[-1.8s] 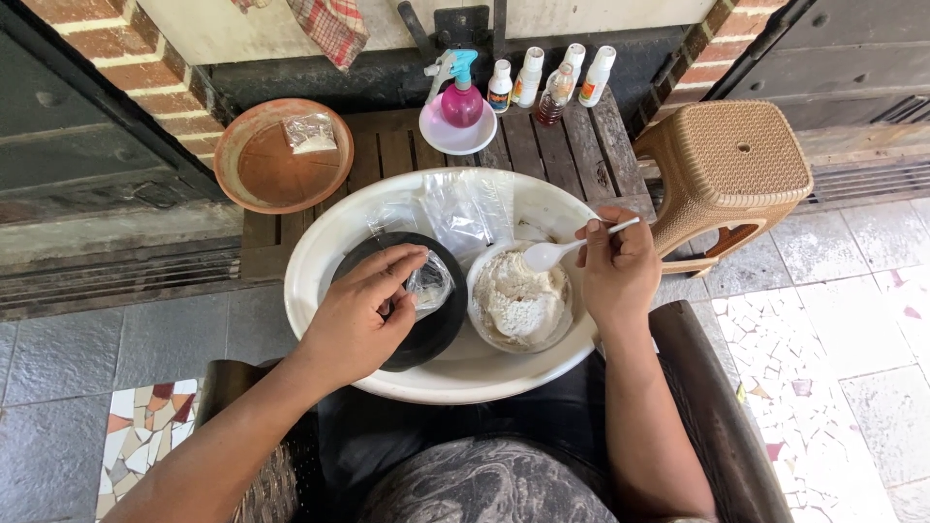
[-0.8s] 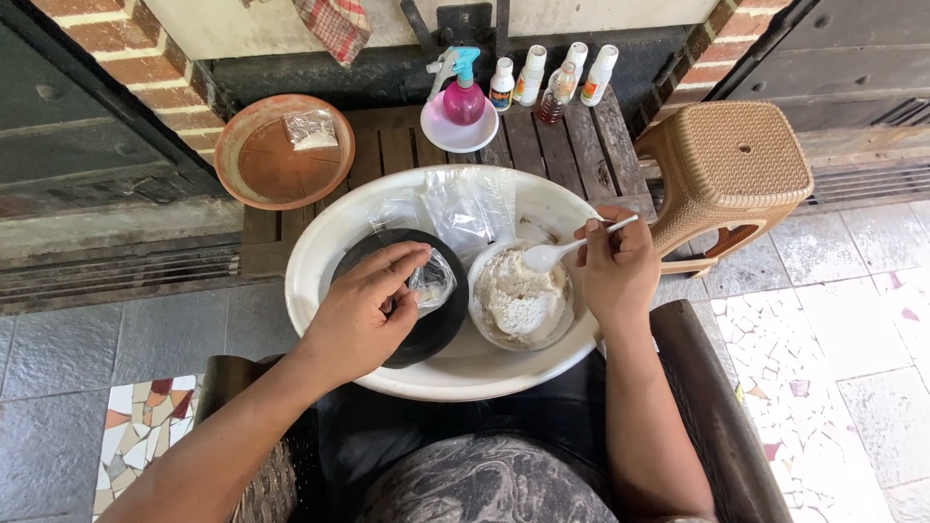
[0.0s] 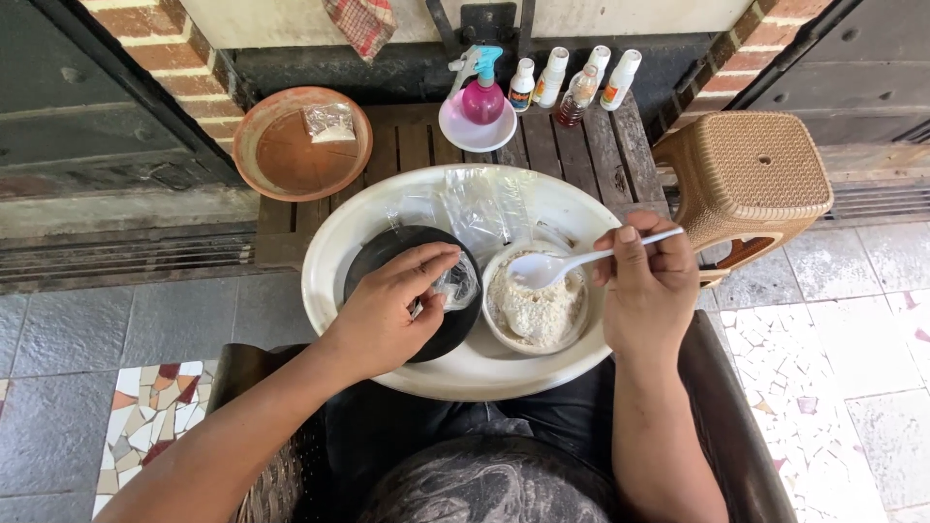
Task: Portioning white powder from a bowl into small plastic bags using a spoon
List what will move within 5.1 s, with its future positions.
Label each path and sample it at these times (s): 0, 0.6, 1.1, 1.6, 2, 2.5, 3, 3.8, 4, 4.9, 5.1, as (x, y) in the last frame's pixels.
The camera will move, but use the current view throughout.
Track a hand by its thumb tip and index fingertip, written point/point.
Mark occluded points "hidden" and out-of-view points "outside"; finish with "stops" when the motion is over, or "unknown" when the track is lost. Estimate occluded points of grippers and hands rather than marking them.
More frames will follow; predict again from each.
white plastic spoon: (593, 256) (488, 274) (547, 276) (570, 251) (583, 248) (586, 248) (589, 248) (588, 251) (592, 249) (555, 254) (520, 257)
left hand: (439, 295)/(464, 257) (439, 293)/(461, 257) (418, 284)/(446, 262) (423, 277)/(435, 261) (425, 281)/(440, 257) (425, 282)/(440, 253) (429, 282)/(441, 252) (431, 287)/(445, 253) (431, 287)/(448, 253) (442, 301)/(459, 261) (440, 300)/(458, 261)
right hand: (630, 226)/(629, 217) (487, 262)/(499, 244) (575, 276)/(578, 268) (577, 243)/(572, 230) (594, 238)/(589, 224) (608, 233)/(608, 220) (613, 231)/(614, 218) (605, 233)/(607, 221) (613, 229)/(615, 217) (589, 227)/(583, 212) (547, 234)/(551, 225)

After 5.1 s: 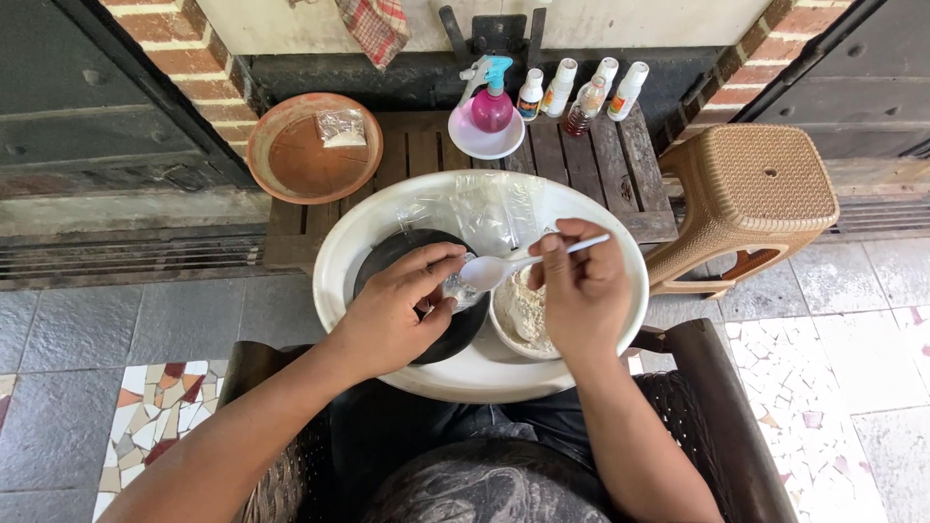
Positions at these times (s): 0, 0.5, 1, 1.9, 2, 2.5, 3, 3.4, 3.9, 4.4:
white plastic spoon: (529, 260) (523, 279) (581, 252) (592, 255) (593, 252) (587, 255) (589, 255) (588, 255) (593, 253) (601, 254)
right hand: (556, 238)/(560, 229) (544, 278)/(546, 265) (585, 248)/(585, 233) (600, 244)/(598, 232) (614, 238)/(612, 226) (611, 240)/(610, 227) (610, 240)/(613, 225) (610, 240)/(613, 227) (615, 238)/(617, 226) (629, 232)/(633, 222)

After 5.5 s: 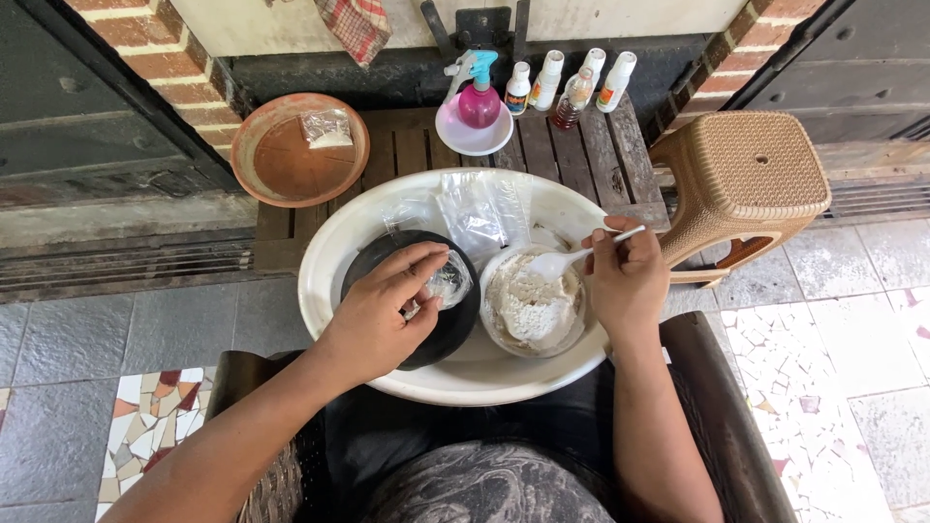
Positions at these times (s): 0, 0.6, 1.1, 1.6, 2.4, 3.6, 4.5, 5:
white plastic spoon: (586, 251) (593, 249) (591, 251) (580, 258) (464, 279) (575, 257) (586, 250) (586, 250)
small clear bag of powder: (449, 282) (449, 281) (449, 282) (451, 282) (438, 289) (435, 278) (432, 257) (415, 266)
left hand: (434, 299)/(450, 256) (434, 301)/(450, 258) (433, 301)/(449, 256) (437, 302)/(451, 258) (425, 292)/(444, 253) (416, 278)/(423, 277) (439, 312)/(439, 272) (434, 284)/(445, 271)
right hand: (604, 233)/(607, 222) (618, 226)/(621, 219) (616, 229)/(619, 219) (611, 229)/(610, 220) (460, 278)/(456, 263) (634, 252)/(620, 225) (473, 289)/(473, 290) (468, 270)/(462, 276)

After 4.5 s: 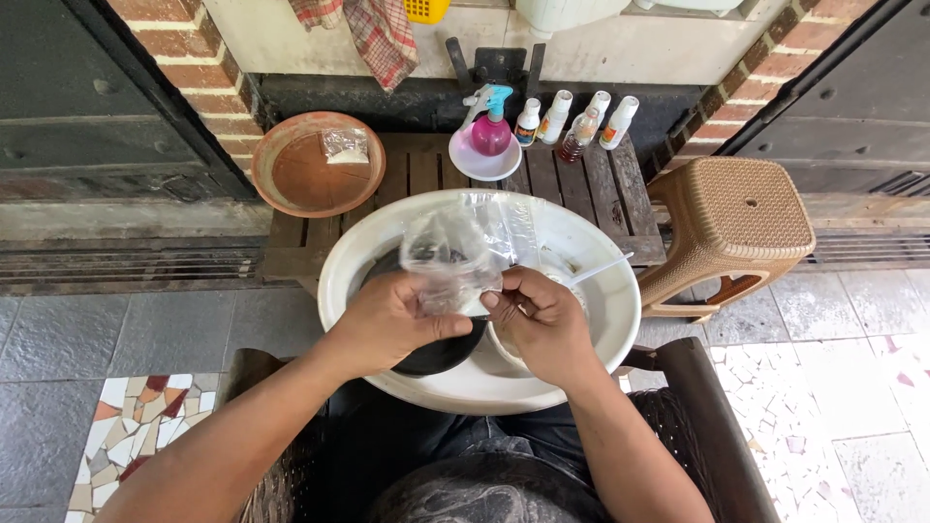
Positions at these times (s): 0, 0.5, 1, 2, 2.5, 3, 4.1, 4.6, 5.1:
small clear bag of powder: (452, 269) (439, 275) (432, 273) (462, 279) (474, 281) (478, 281) (453, 276) (447, 288) (443, 272)
left hand: (457, 320)/(457, 284) (456, 293)/(466, 282) (454, 276)/(456, 260) (444, 277)/(449, 277) (460, 291)/(463, 293) (454, 303)/(453, 277) (426, 280)/(427, 251) (426, 272)/(423, 267) (416, 270)/(425, 245)
right hand: (489, 301)/(488, 302) (489, 281)/(482, 287) (479, 279)/(480, 283) (479, 275)/(481, 278) (485, 274)/(487, 280) (500, 245)/(514, 247) (480, 283)/(478, 240) (474, 267)/(473, 261) (455, 275)/(454, 242)

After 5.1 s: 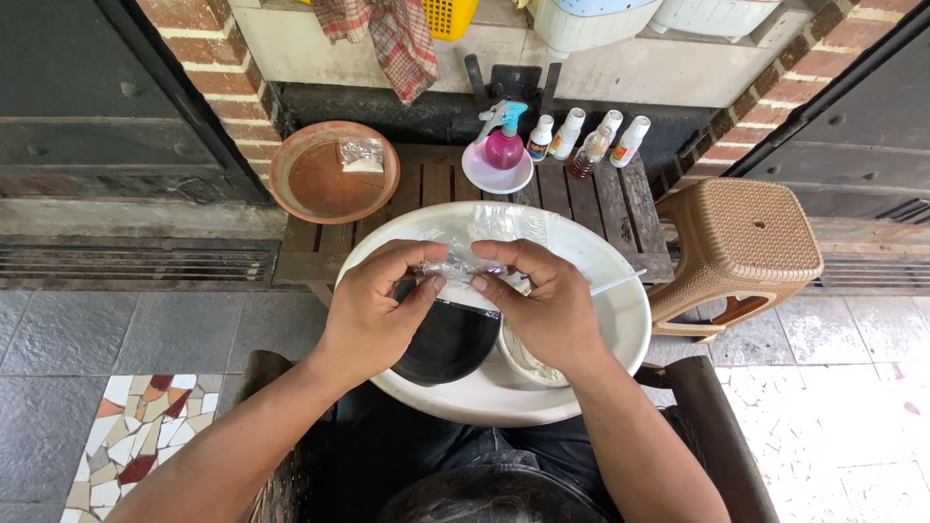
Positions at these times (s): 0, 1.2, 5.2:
small clear bag of powder: (462, 279) (354, 141) (372, 126)
small clear bag of powder: (362, 155) (362, 155) (346, 120)
left hand: (436, 275)/(446, 252) (327, 163)/(333, 169) (367, 154)/(371, 150)
right hand: (473, 282)/(474, 250) (588, 256)/(589, 234) unknown

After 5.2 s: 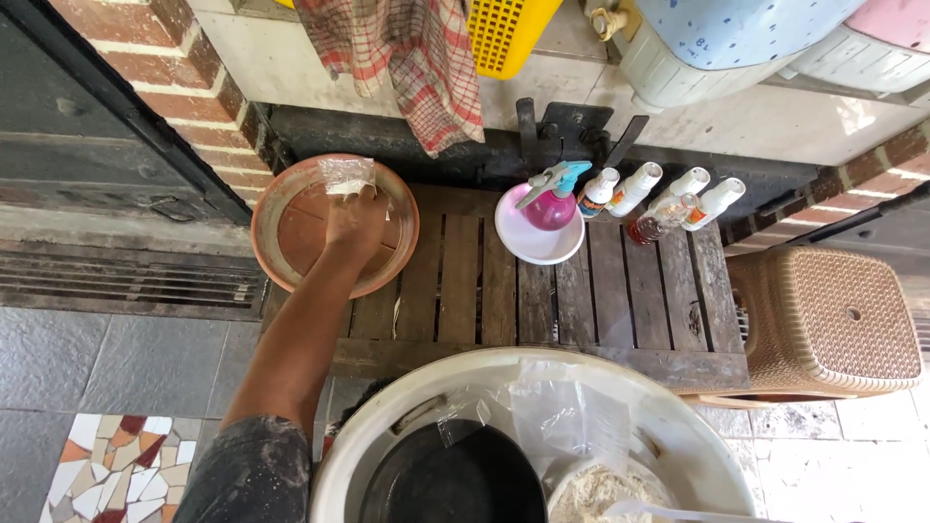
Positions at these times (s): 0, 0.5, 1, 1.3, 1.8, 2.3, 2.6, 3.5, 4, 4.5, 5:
small clear bag of powder: (381, 212) (378, 248) stops
small clear bag of powder: (347, 177) (350, 180) (345, 279) stops
large white oval basin: (530, 472) (530, 472) (530, 472) (550, 506) (531, 522) outside outside stops
stack of empty clear plastic bags: (571, 415) (571, 415) (571, 415) (571, 415) (571, 415) (571, 415) (571, 415) (527, 438) (525, 487) outside outside
empty clear plastic bag: (472, 414) (472, 414) (472, 414) (472, 414) (472, 414) (472, 414) (472, 414) (452, 452) (444, 455) outside outside
left hand: (373, 208)/(378, 202) (378, 217)/(384, 200) (379, 301)/(357, 324) (409, 457)/(382, 437) (377, 483)/(376, 450) (323, 508)/(311, 455) outside/(355, 482) (435, 453)/(418, 462) (432, 488)/(422, 491) outside outside

